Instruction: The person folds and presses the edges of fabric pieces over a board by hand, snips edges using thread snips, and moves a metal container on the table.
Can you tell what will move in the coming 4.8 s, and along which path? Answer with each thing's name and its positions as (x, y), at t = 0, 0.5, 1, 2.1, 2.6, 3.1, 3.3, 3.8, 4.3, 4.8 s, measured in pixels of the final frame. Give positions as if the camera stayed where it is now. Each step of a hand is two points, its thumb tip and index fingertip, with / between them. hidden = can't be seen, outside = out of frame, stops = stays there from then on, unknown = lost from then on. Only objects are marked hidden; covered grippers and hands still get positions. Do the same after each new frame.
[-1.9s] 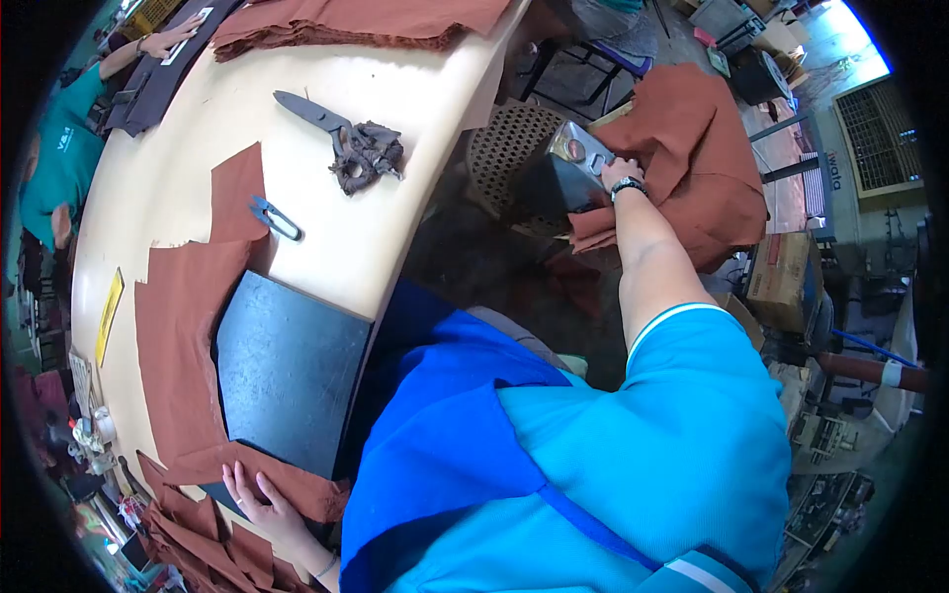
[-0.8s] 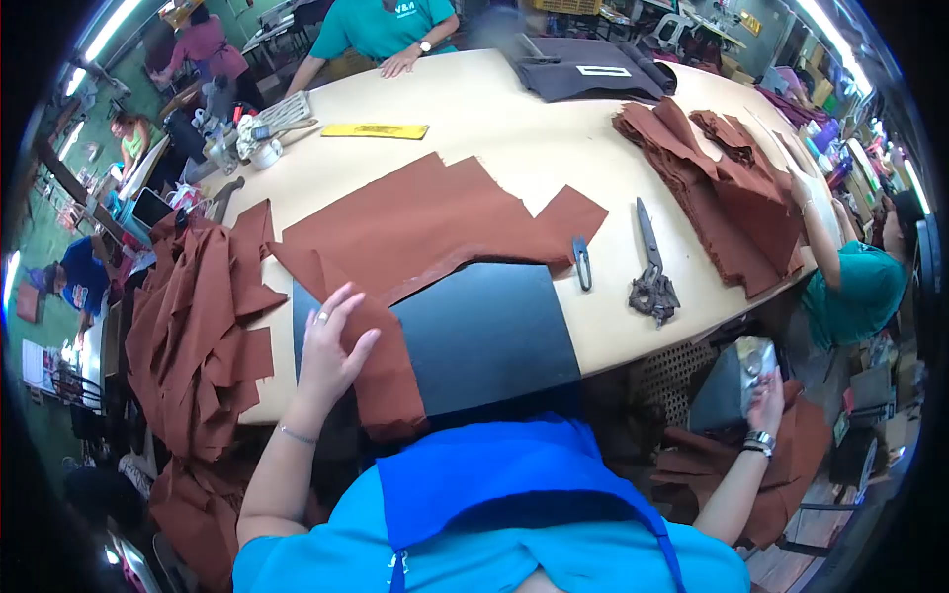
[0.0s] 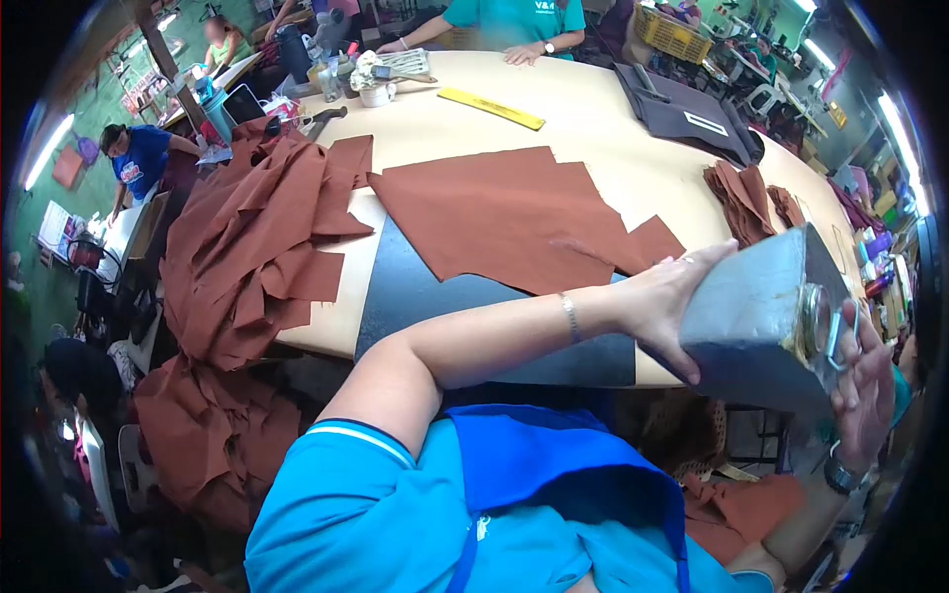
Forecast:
rectangular metal can: (764, 319) (731, 251) (634, 216) (706, 211) (723, 249) (623, 147) (446, 92) (325, 85) (322, 93) (317, 87)
left hand: (687, 376)/(721, 239) (663, 353)/(648, 206) (579, 309)/(571, 200) (608, 271)/(596, 193) (662, 306)/(675, 254) (577, 209)/(542, 118) (439, 104)/(388, 63) (335, 80)/(274, 84) (330, 88)/(272, 102) (345, 97)/(280, 99)
right hand: (887, 342)/(855, 306) (893, 296)/(868, 259) (658, 317)/(662, 244) (701, 272)/(771, 208) (719, 310)/(793, 247) (693, 258)/(725, 196) (609, 303)/(642, 248) (585, 325)/(615, 287) (582, 323)/(608, 294) (579, 321)/(600, 298)

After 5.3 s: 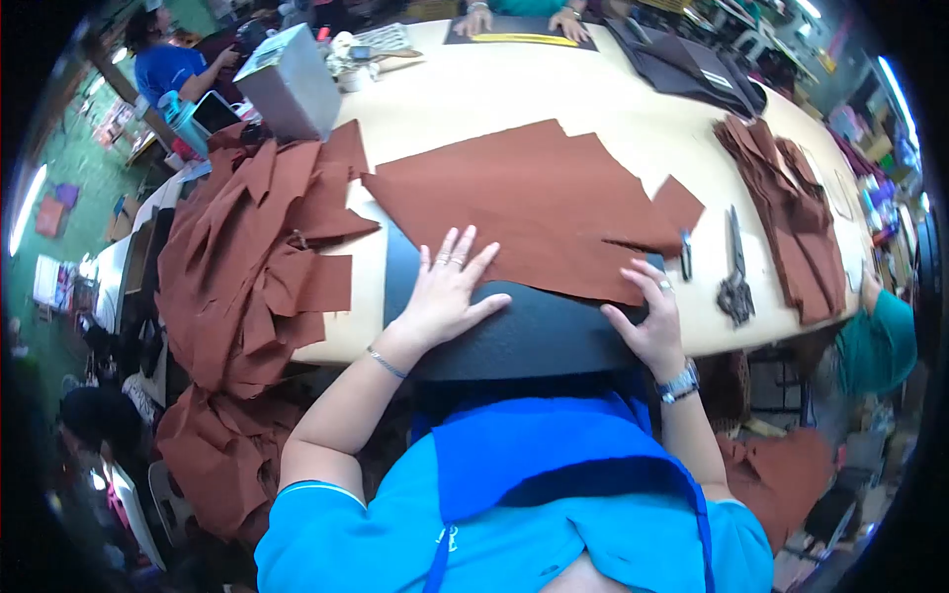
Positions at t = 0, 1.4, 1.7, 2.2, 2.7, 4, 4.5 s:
rust-brown fabric piece: (512, 205) (508, 194) (528, 165) (497, 173) (514, 187) (466, 300) (481, 304)
left hand: (503, 302)/(492, 246) (440, 281)/(417, 253) (433, 231)/(434, 220) (457, 266)/(453, 244) (450, 202)/(411, 150) (576, 296)/(570, 258) (541, 253)/(554, 258)
right hand: (608, 310)/(626, 273) (647, 153)/(653, 146) (702, 152)/(714, 145) (680, 267)/(691, 253) (526, 325)/(508, 293) (594, 273)/(585, 251) (605, 281)/(595, 273)

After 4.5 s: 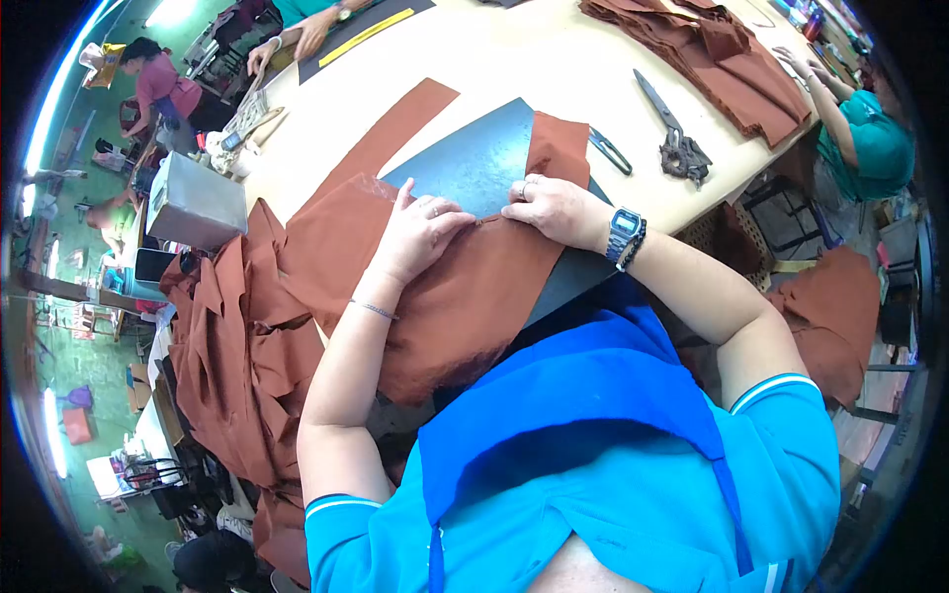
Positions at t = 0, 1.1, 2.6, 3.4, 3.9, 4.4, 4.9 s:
rust-brown fabric piece: (452, 289) (431, 293) (487, 270) (471, 295) (479, 304) (468, 308) (462, 308)
left hand: (454, 223)/(469, 221) (415, 212)/(424, 209) (428, 246)/(429, 234) (417, 268)/(418, 259) (402, 287)/(404, 277) (384, 300)/(391, 293) (363, 305)/(371, 302)
right hand: (525, 216)/(511, 214) (482, 230)/(455, 210) (469, 211)/(452, 191) (456, 263)/(436, 225) (443, 301)/(425, 247) (429, 321)/(407, 277) (423, 330)/(397, 286)

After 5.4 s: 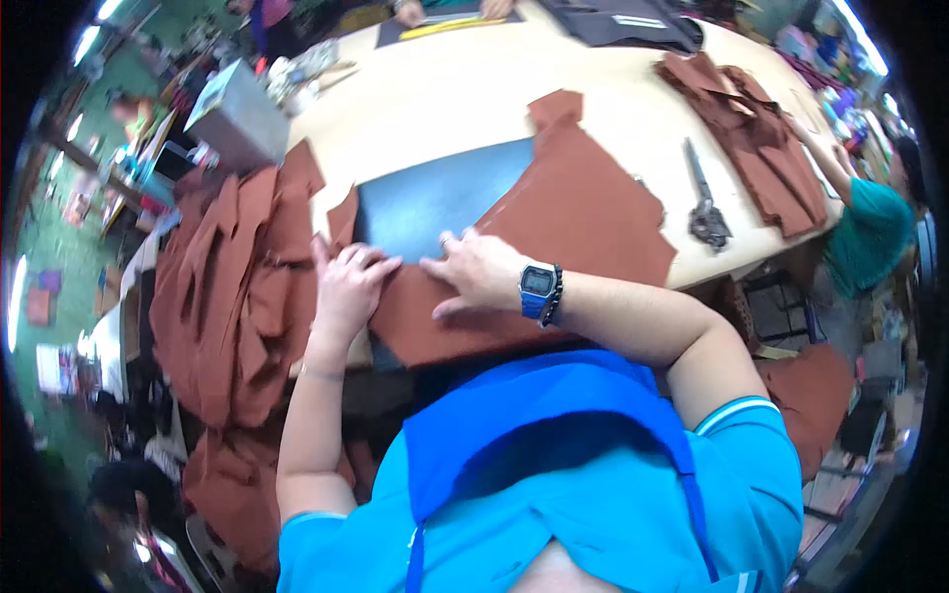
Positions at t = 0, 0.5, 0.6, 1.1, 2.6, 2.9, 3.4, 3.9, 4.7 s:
rust-brown fabric piece: (519, 282) (477, 285) (431, 304) (198, 452) hidden hidden hidden hidden hidden
rust-brown fabric piece: hidden hidden hidden hidden (235, 246) (268, 218) (615, 136) (592, 182) (573, 173)
left hand: (384, 271)/(393, 264) (371, 333)/(353, 332) (328, 329)/(324, 317) (136, 562)/(131, 543) (230, 241)/(227, 238) (248, 203)/(252, 192) (478, 279)/(450, 232) unknown
right hand: (443, 318)/(432, 263) (458, 316)/(454, 249) (451, 311)/(437, 249) (496, 229)/(491, 199) (496, 228)/(497, 207) (491, 244)/(487, 200) (582, 161)/(603, 123) (525, 238)/(540, 195) unknown

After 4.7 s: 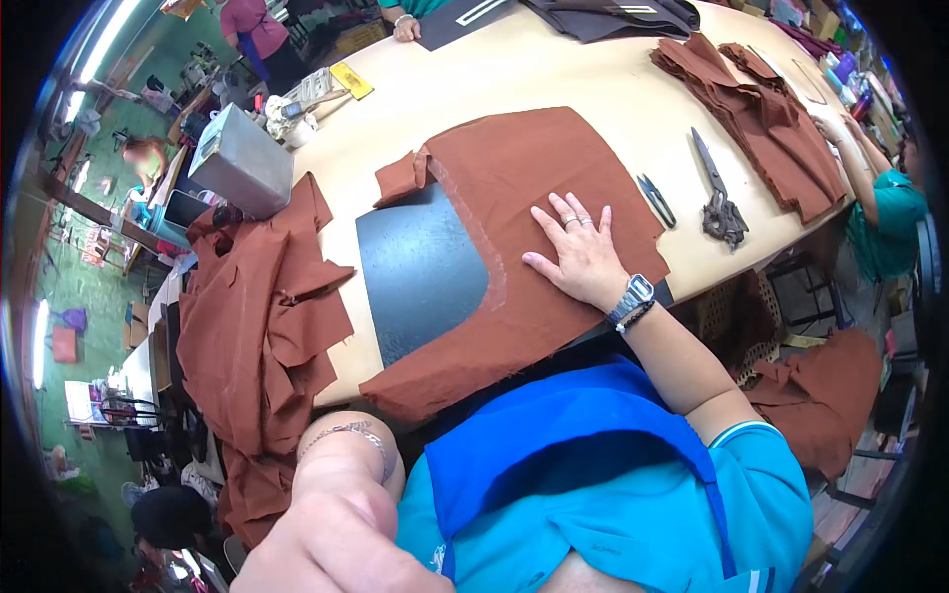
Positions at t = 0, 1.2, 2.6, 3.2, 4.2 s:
rust-brown fabric piece: (526, 230) (486, 192) (449, 192) (449, 178) (446, 182)
black thread snips: hidden hidden (502, 260) (514, 296) (483, 275)

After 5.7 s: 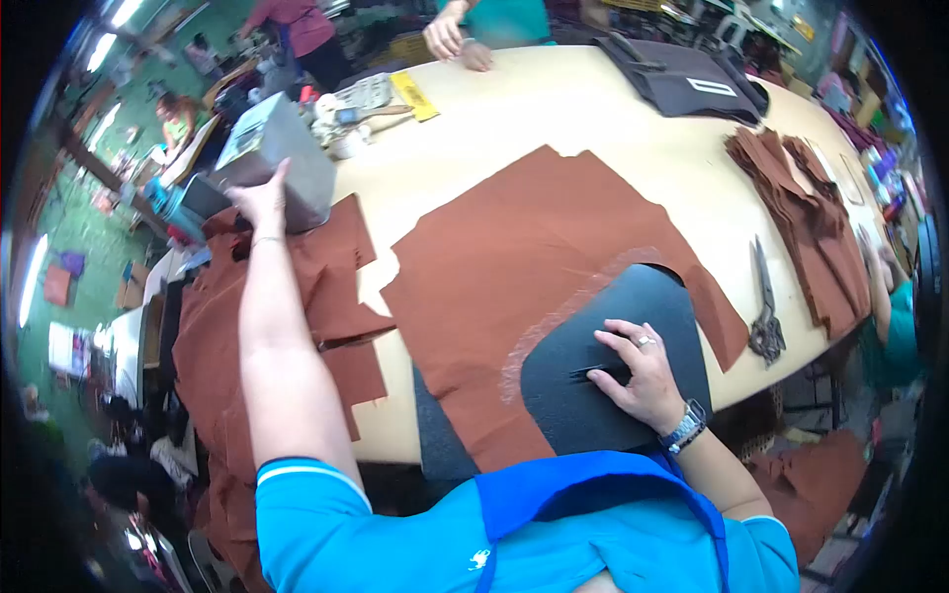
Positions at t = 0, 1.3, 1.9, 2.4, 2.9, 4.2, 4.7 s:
rectangular metal can: (277, 160) (749, 137) (779, 166) (782, 144) (796, 161) stops
rust-brown fabric piece: (512, 259) (512, 259) (512, 259) (512, 259) (512, 259) (510, 233) (503, 235)
black thread snips: (598, 374) (598, 374) (598, 374) (598, 374) (598, 374) (639, 291) (640, 285)
left hand: (286, 160)/(231, 179) (684, 177)/(657, 111) (538, 392)/(541, 350) (530, 398)/(523, 357) (526, 396)/(512, 348) (601, 278)/(596, 274) (599, 280)/(594, 278)
right hand: (594, 375)/(601, 336) (742, 162)/(810, 118) (757, 178)/(820, 180) (762, 153)/(820, 161) (713, 309)/(726, 274) (644, 278)/(628, 294) (644, 275)/(626, 289)

